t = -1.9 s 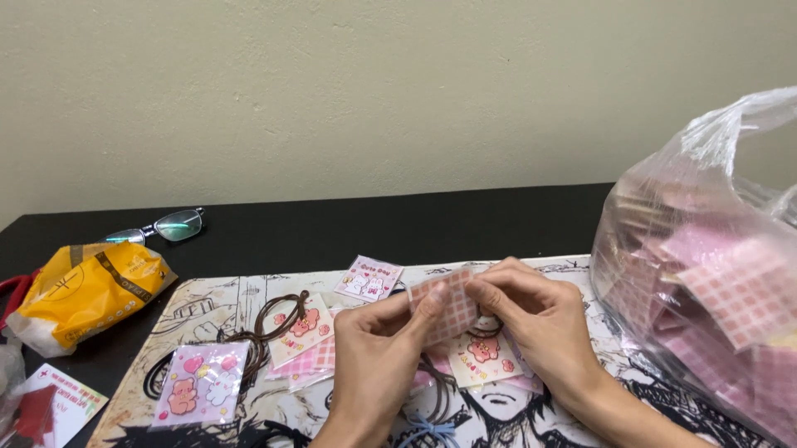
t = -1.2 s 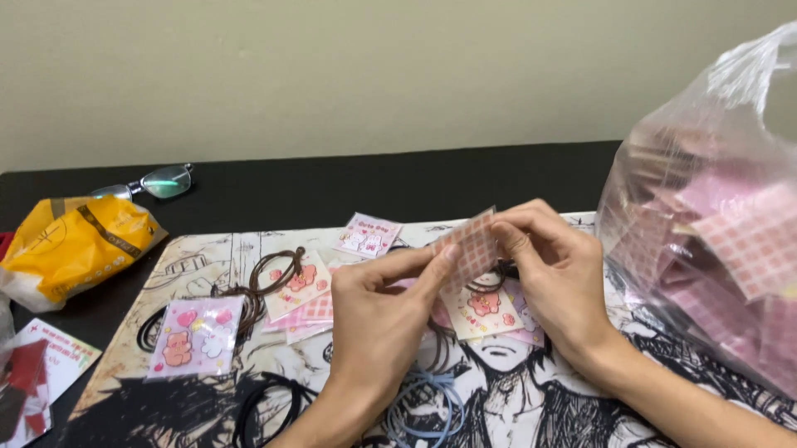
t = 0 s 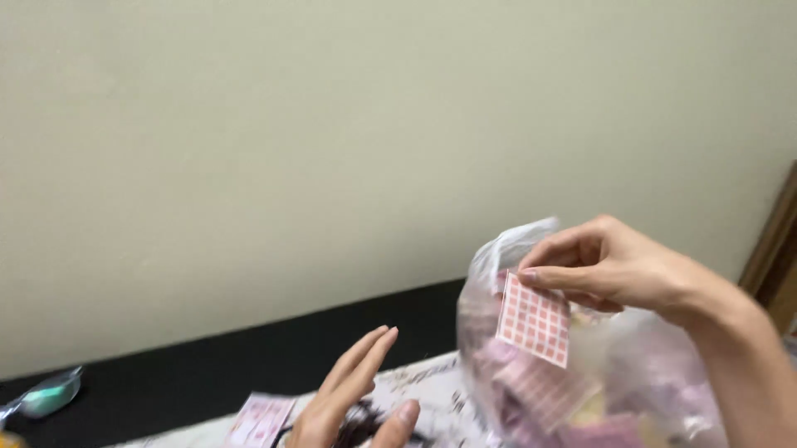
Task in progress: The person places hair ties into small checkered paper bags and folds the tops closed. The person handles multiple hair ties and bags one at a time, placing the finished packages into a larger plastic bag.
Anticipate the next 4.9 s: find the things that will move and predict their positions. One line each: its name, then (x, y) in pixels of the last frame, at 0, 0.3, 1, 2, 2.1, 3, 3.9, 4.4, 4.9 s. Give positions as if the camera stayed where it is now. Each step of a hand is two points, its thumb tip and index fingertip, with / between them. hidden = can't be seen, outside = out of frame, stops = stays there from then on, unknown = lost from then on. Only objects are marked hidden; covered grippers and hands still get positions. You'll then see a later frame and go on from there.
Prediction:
red-and-white checkered small bag: (534, 320) (475, 287) (471, 286) hidden hidden hidden hidden hidden hidden
pink checkered small bag with cartoon front: outside outside outside outside outside outside (349, 416) (367, 413) (350, 405)
brown hair tie: hidden hidden hidden (359, 435) (359, 435) (398, 416) (413, 387) (402, 400) (403, 376)
left hand: (405, 407)/(393, 334) (438, 342)/(417, 274) (455, 360)/(426, 282) outside/(342, 393) outside/(321, 379) outside (342, 438)/(331, 372) outside/(364, 421) (340, 434)/(340, 388)
right hand: (522, 280)/(511, 292) (479, 253)/(477, 263) (487, 277)/(527, 300) outside/(366, 444) outside/(367, 442) (417, 400)/(413, 424) (397, 407)/(397, 367) (384, 417)/(377, 395) (397, 385)/(399, 374)

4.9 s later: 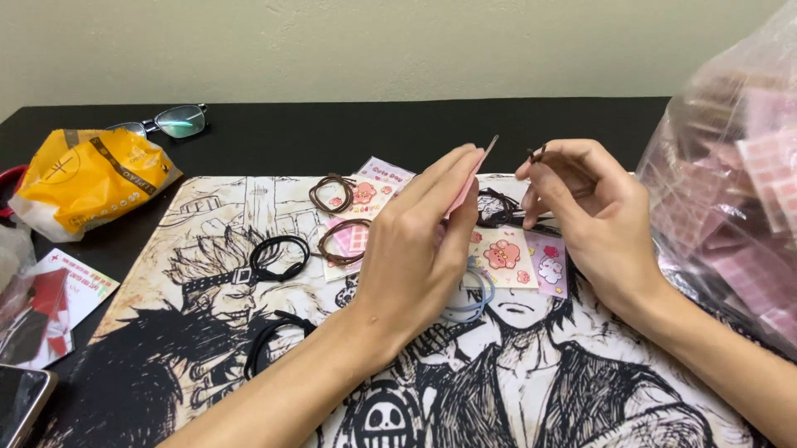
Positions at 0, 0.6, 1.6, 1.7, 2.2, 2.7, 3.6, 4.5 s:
pink checkered small bag with cartoon front: (470, 180) (485, 195) (473, 181) (478, 190) (490, 186) (480, 189) (465, 195) (483, 192)
brown hair tie: (543, 162) (534, 195) (534, 191) (533, 194) (543, 190) (541, 191) (527, 201) (545, 205)
left hand: (474, 196)/(481, 150) (452, 214)/(483, 150) (477, 187)/(481, 222) (491, 203)/(504, 186) (490, 207)/(508, 181) (488, 202)/(495, 182) (486, 204)/(492, 179) (496, 208)/(504, 188)
right hand: (533, 170)/(536, 160) (537, 188)/(531, 172) (504, 198)/(507, 171) (502, 202)/(506, 174) (505, 197)/(507, 181) (505, 198)/(512, 174) (499, 205)/(492, 184) (506, 197)/(496, 203)

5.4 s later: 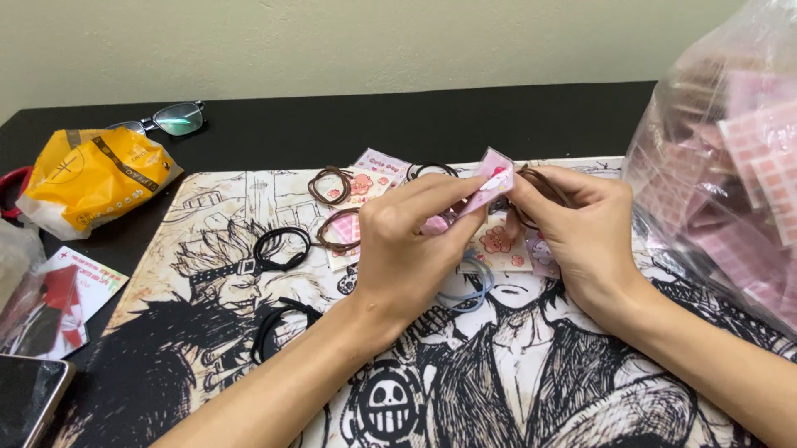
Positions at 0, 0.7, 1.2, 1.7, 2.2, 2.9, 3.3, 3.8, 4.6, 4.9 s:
pink checkered small bag with cartoon front: (483, 187) (461, 179) (460, 175) (450, 184) (442, 192) (456, 200) (460, 198) (451, 189) (472, 180) (481, 177)
brown hair tie: (542, 190) (536, 189) (552, 177) (535, 188) (511, 208) (512, 188) (515, 184) (509, 176) (512, 188) hidden
left hand: (485, 201)/(493, 178) (473, 190)/(492, 180) (481, 180)/(488, 199) (472, 185)/(477, 158) (468, 194)/(470, 169) (483, 199)/(485, 165) (486, 201)/(488, 169) (487, 190)/(484, 161) (479, 173)/(484, 169) (484, 177)/(492, 171)
right hand: (504, 177)/(498, 193) (495, 183)/(487, 191) (517, 163)/(505, 171) (492, 177)/(490, 196) (488, 210)/(473, 185) (495, 189)/(499, 172) (499, 188)/(497, 175) (499, 185)/(493, 164) (509, 173)/(490, 172) (499, 183)/(485, 160)

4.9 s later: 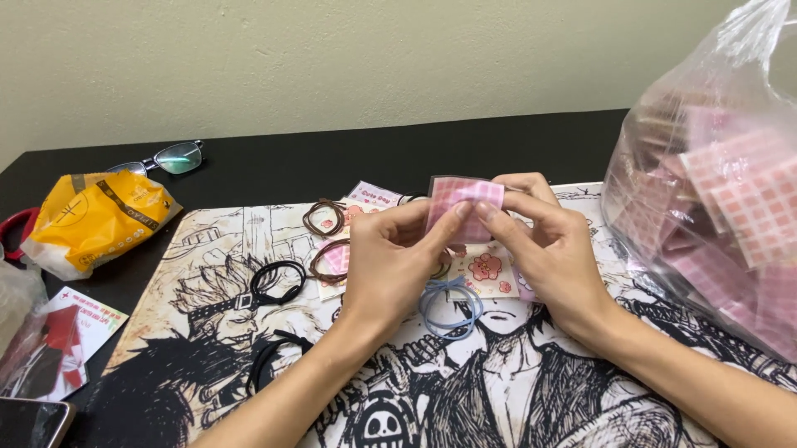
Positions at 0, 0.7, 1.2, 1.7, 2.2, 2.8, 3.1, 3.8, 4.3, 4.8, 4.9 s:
pink checkered small bag with cartoon front: (464, 209) (481, 216) (484, 205) (486, 205) (490, 206) (470, 200) (471, 211) (471, 229) (472, 231) (465, 227) (463, 227)
left hand: (466, 210)/(475, 203) (475, 216)/(484, 213) (462, 207)/(469, 221) (464, 211)/(475, 209) (473, 214)/(485, 209) (474, 235)/(472, 247) (487, 243)/(490, 238) (484, 242)/(495, 262) (480, 244)/(485, 263) (478, 239)/(483, 255) (476, 239)/(482, 251)
right hand: (482, 213)/(468, 192) (497, 199)/(472, 199) (502, 194)/(471, 205) (494, 203)/(467, 213) (487, 210)/(465, 208) (504, 201)/(507, 165) (501, 205)/(491, 188) (506, 193)/(474, 201) (487, 204)/(466, 208) stops

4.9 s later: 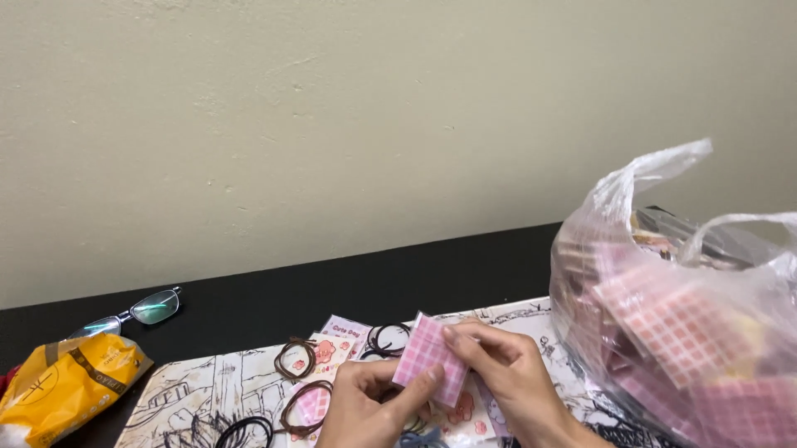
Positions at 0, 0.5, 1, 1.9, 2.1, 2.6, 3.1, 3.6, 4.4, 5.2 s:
pink checkered small bag with cartoon front: (432, 358) (430, 355) (427, 343) (416, 358) (416, 356) (419, 356) (422, 360) (436, 351) (471, 316) (721, 204)
left hand: (444, 373)/(452, 382) (441, 368)/(450, 376) (434, 359)/(447, 362) (419, 346)/(426, 336) (416, 347)/(422, 339) (410, 343)/(422, 342) (415, 342)/(424, 336) (411, 340)/(427, 342) (430, 339)/(453, 383) (413, 279)/(434, 241)
right hand: (450, 337)/(430, 338) (451, 335)/(432, 335) (452, 336)/(449, 346) (444, 346)/(437, 338) (447, 345)/(438, 339) (451, 345)/(445, 338) (452, 344)/(444, 338) (462, 333)/(456, 326) (502, 276)/(481, 284) (729, 119)/(702, 174)

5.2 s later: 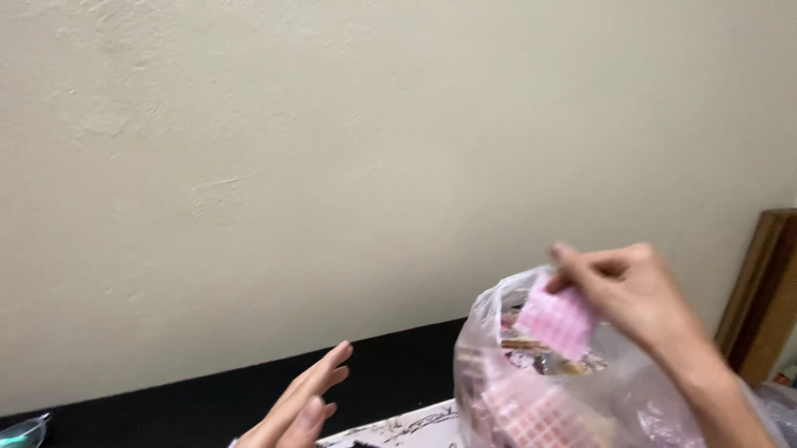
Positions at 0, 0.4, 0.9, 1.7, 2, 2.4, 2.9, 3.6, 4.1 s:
pink checkered small bag with cartoon front: (557, 316) (500, 356) stops
left hand: (317, 395)/(343, 351) (285, 386)/(309, 327) (283, 433)/(293, 446) outside outside outside outside outside outside
right hand: (553, 252)/(546, 290) (516, 311)/(515, 322) outside outside outside/(353, 442) (385, 427)/(375, 415) outside/(375, 427) outside/(332, 445) outside

